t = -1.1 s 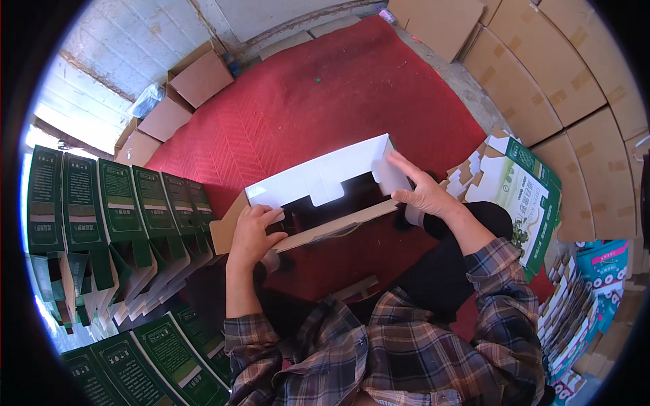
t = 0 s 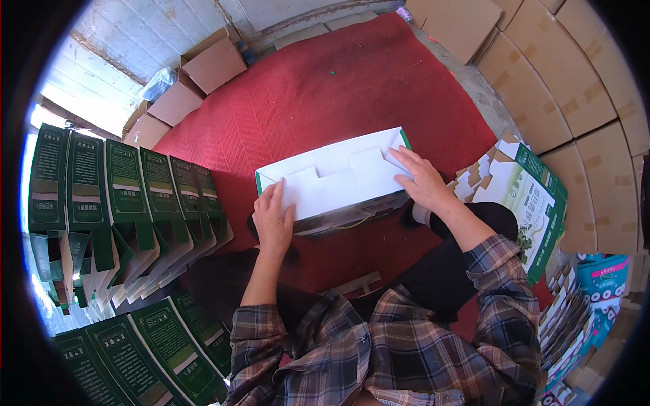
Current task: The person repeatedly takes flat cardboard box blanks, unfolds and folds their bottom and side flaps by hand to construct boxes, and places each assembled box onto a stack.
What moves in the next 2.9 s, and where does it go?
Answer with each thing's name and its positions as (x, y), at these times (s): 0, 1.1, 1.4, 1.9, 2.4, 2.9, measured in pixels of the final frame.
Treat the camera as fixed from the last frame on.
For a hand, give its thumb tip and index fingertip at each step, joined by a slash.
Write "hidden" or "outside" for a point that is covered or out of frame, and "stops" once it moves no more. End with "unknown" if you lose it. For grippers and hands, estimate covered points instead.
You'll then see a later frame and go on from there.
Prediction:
green and white radish gift box: (333, 185) (335, 187) (343, 206) (336, 158) (330, 169) (346, 193)
left hand: (294, 204)/(279, 180) (307, 223)/(300, 198) (247, 198)/(256, 198) (237, 194)/(250, 184) (255, 205)/(265, 200) (280, 215)/(273, 199)
right hand: (395, 173)/(393, 148) (393, 192)/(390, 166) (417, 150)/(412, 161) (439, 125)/(416, 133) (410, 169)/(405, 164) (414, 178)/(407, 163)

